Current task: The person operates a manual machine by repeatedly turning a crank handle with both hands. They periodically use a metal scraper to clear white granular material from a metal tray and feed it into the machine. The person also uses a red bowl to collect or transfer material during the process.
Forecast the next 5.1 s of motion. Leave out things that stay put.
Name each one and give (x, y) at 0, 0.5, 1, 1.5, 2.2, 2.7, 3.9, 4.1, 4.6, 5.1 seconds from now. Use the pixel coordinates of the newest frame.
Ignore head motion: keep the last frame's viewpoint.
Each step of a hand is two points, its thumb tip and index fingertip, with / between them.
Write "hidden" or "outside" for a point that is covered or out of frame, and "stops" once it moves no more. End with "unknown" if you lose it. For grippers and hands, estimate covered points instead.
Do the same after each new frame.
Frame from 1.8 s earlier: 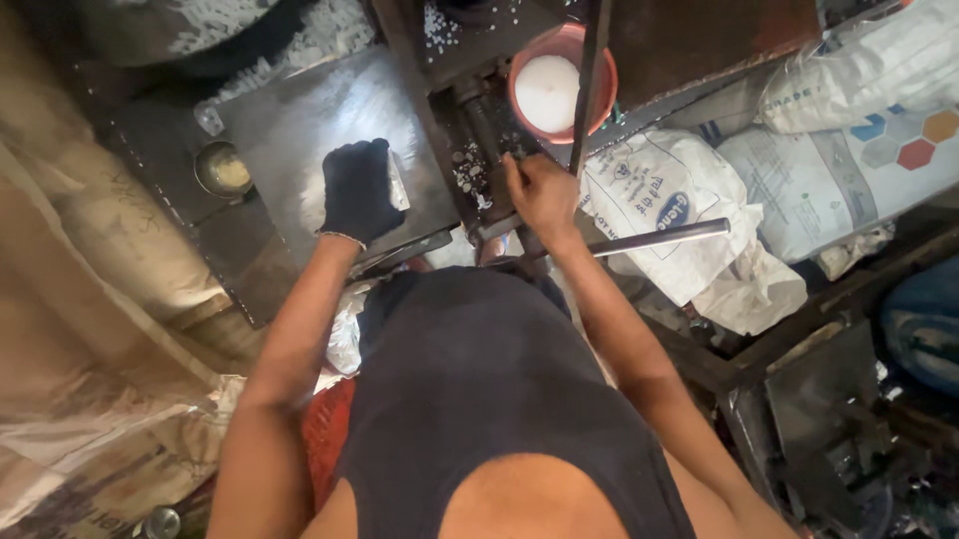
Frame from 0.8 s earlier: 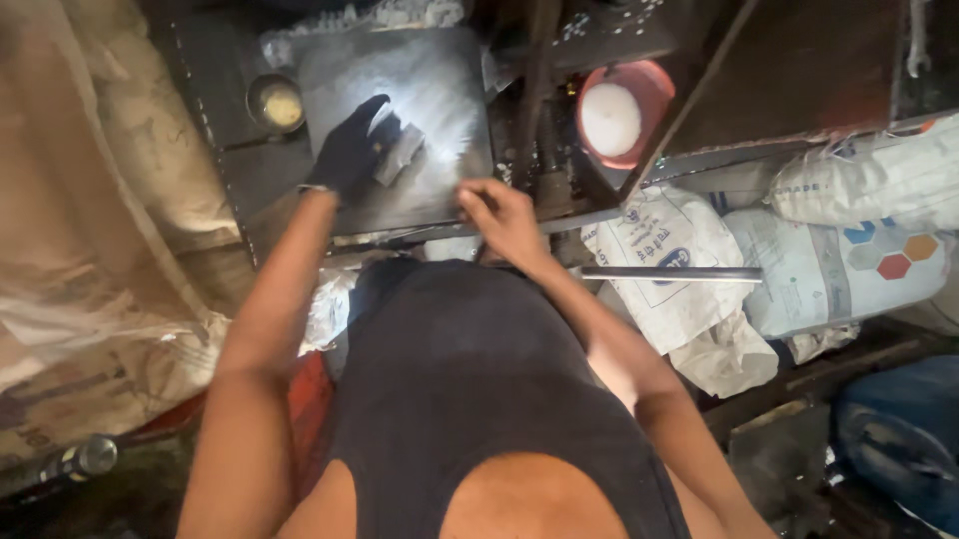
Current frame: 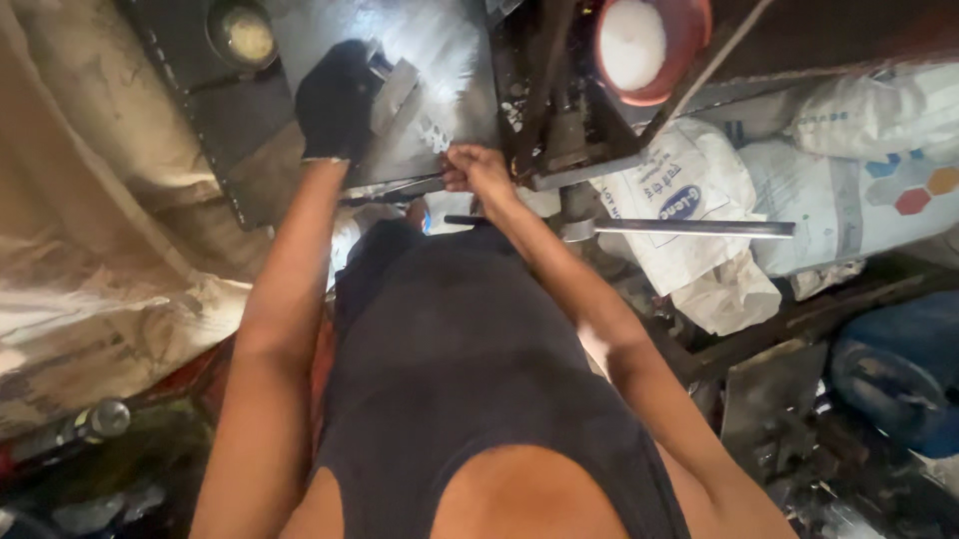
steel mold block with pins: (391, 93) (390, 110) (376, 119) (390, 112) (390, 112) (398, 104) (506, 2) outside outside (530, 38)
flat steel mold end plate: hidden hidden hidden hidden (465, 101) (436, 128) hidden hidden hidden hidden
white molded plastic piece: (436, 138) outside hidden hidden hidden hidden hidden hidden hidden hidden
left hand: (373, 68)/(367, 58) (402, 161)/(346, 105) (384, 142)/(364, 132) (497, 118)/(483, 86) (468, 121)/(452, 99) (369, 133)/(357, 105) (510, 36)/outside (513, 29)/outside (532, 32)/outside (440, 148)/(443, 145)
right hand: (452, 152)/(446, 154) outside (388, 92)/(373, 79) (594, 136)/(593, 140) (543, 165)/(542, 156) (421, 132)/(446, 99) (603, 125)/(607, 122) (597, 126)/(602, 123) (603, 126)/(606, 124) (657, 223)/(664, 212)

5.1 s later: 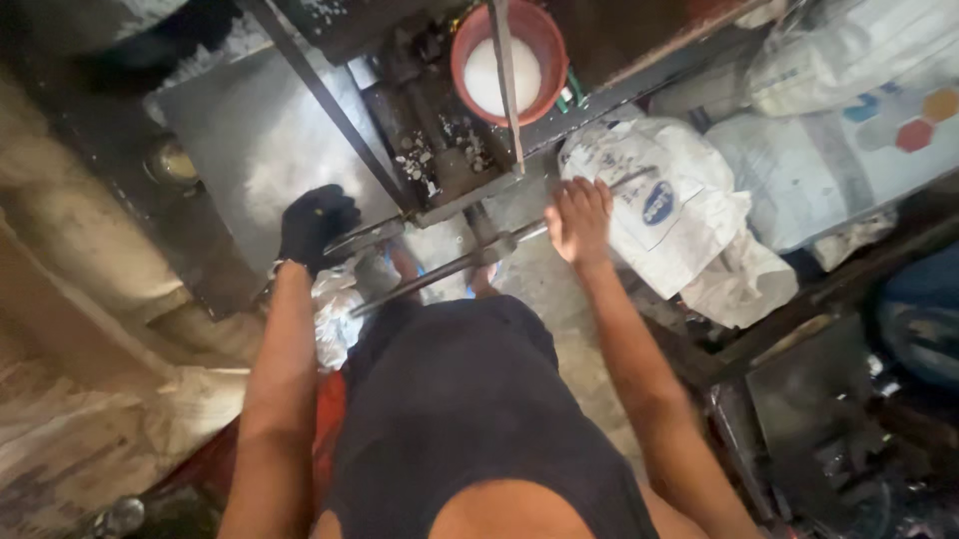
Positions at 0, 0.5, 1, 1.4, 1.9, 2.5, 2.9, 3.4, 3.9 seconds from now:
steel crank handle bar: (499, 247) (491, 259) (492, 239) (505, 227) (521, 252) stops
left hand: (333, 198)/(338, 195) (388, 268)/(402, 259) (398, 295)/(393, 291) (402, 270)/(403, 257) (430, 152)/(431, 148) (432, 166)/(441, 162) (431, 170)/(437, 165) (426, 166)/(435, 168) (425, 158)/(435, 159)
right hand: (550, 209)/(557, 197) (447, 241)/(435, 245) (694, 114)/(666, 145) (679, 106)/(660, 145) (850, 7)/outside outside outside outside outside

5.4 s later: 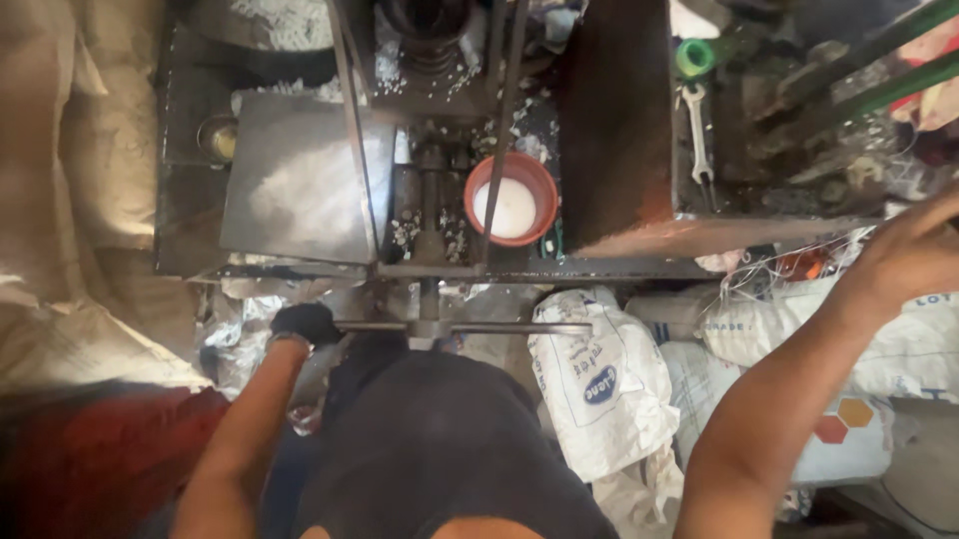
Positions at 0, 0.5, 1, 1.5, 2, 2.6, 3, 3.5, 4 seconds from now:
steel mold block with pins: (403, 147) (403, 147) (403, 147) (403, 147) (402, 138) (400, 128) (399, 121) (295, 151) (308, 152)
flat steel mold end plate: hidden hidden hidden hidden hidden hidden hidden (308, 161) (315, 179)
steel crank handle bar: (427, 328) (433, 327) (453, 328) (444, 316) (438, 313) (448, 327) stops
left hand: (335, 333)/(324, 327) (326, 326)/(315, 322) (352, 314)/(343, 312) (355, 275)/(366, 276) (324, 214)/(328, 212) (431, 148)/(429, 138) (398, 140)/(397, 119) (276, 180)/(257, 153) (249, 216)/(254, 210)

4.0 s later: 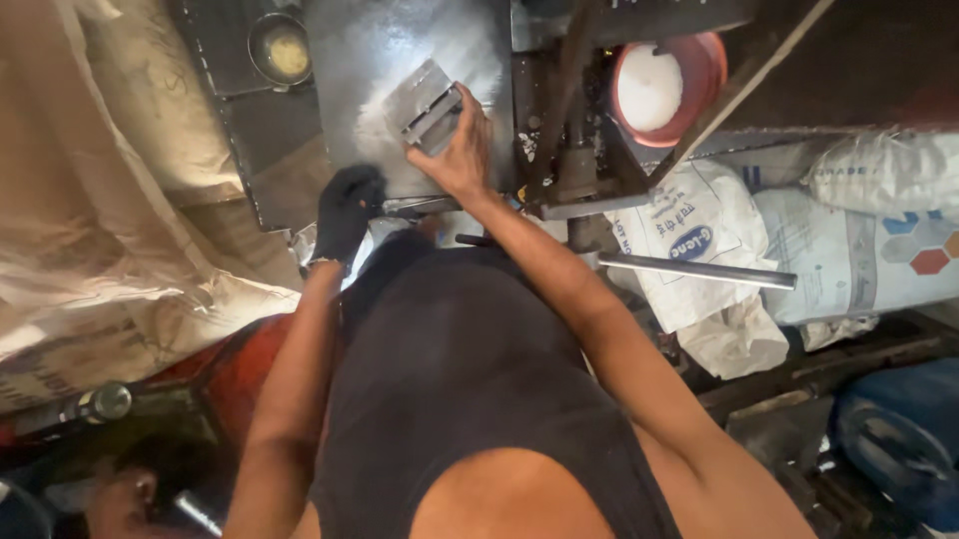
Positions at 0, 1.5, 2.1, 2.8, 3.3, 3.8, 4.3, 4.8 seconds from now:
steel mold block with pins: (421, 99) (439, 101) (444, 123) (473, 125) (443, 136) (413, 117) (418, 103) (393, 114)
white molded plastic piece: hidden hidden hidden hidden hidden hidden (442, 137) outside
left hand: (375, 190)/(376, 180) (448, 125)/(444, 69) (445, 88)/(462, 89) (465, 152)/(475, 95) (434, 176)/(443, 88) (387, 79)/(394, 67) (392, 76)/(393, 65) (373, 161)/(344, 120)
right hand: (412, 155)/(463, 90) (613, 150)/(621, 137) (605, 143)/(613, 168) (599, 144)/(606, 159) (596, 153)/(602, 148) (424, 132)/(427, 134) (459, 147)/(455, 151) (435, 42)/(431, 31)

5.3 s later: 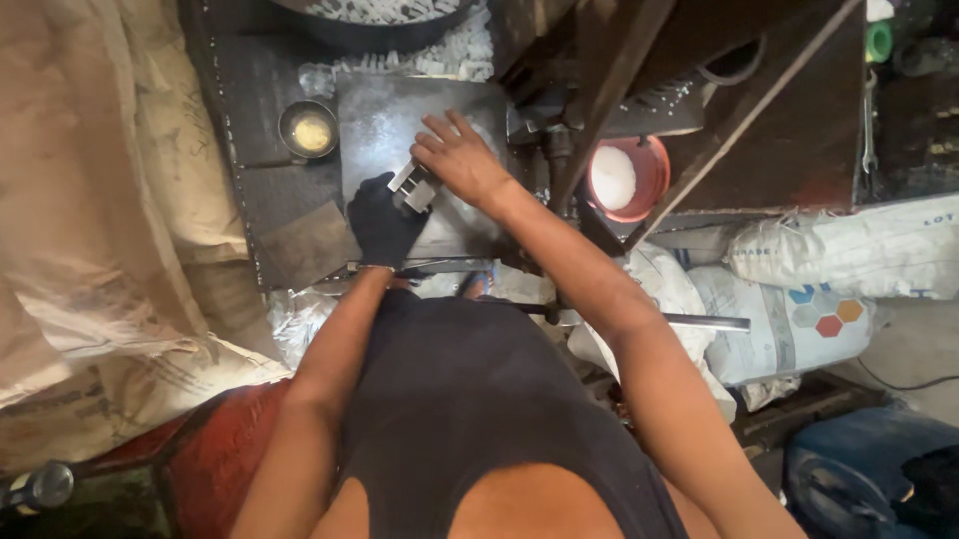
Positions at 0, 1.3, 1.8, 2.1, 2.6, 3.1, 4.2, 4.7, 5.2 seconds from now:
steel mold block with pins: (414, 186) (414, 188) (414, 188) (424, 182) (426, 180) (450, 157) (533, 96) (532, 137) (532, 137)
flat steel mold end plate: hidden (519, 144) (461, 207) (442, 203) (438, 191) (461, 168) hidden hidden hidden
steel crank handle bar: (562, 314) (562, 314) (562, 314) (562, 314) (562, 314) (562, 314) (562, 314) (559, 319) (540, 313)
left hand: (426, 205)/(399, 182) (522, 152)/(516, 132) (420, 237)/(408, 219) (401, 196)/(395, 178) (412, 146)/(403, 167) (460, 188)/(428, 154) (550, 123)/(539, 95) (427, 222)/(431, 220) (449, 324)/(455, 310)
right hand: (429, 162)/(418, 151) (582, 225)/(585, 221) (466, 228)/(494, 184) (435, 211)/(459, 178) (519, 248)/(513, 238) (601, 212)/(603, 208) (597, 205)/(599, 202) (631, 314)/(637, 304) (600, 299)/(583, 294)

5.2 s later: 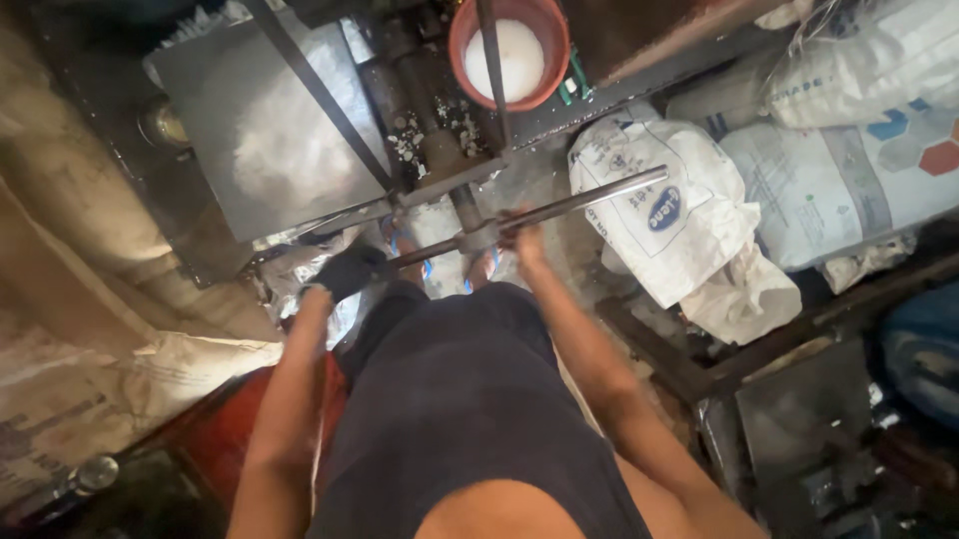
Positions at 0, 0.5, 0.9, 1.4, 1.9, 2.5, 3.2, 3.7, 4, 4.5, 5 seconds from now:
steel crank handle bar: (479, 238) (466, 235) (463, 225) (468, 246) (468, 246) (468, 246) (468, 246) (468, 246) (468, 246) (468, 246) (460, 252)
left hand: (376, 276)/(383, 261) (385, 270)/(384, 240) (378, 272)/(368, 265) (356, 130)/(367, 122) (367, 145)/(381, 139) (373, 140)/(384, 142) (371, 142)/(379, 135) (368, 133)/(377, 135) (377, 143)/(386, 144) (366, 163)/(367, 150) (379, 292)/(364, 296)
right hand: (518, 205)/(507, 205) (680, 136)/(664, 154) (633, 122)/(641, 143) (714, 77)/(725, 70) outside outside outside outside outside outside outside

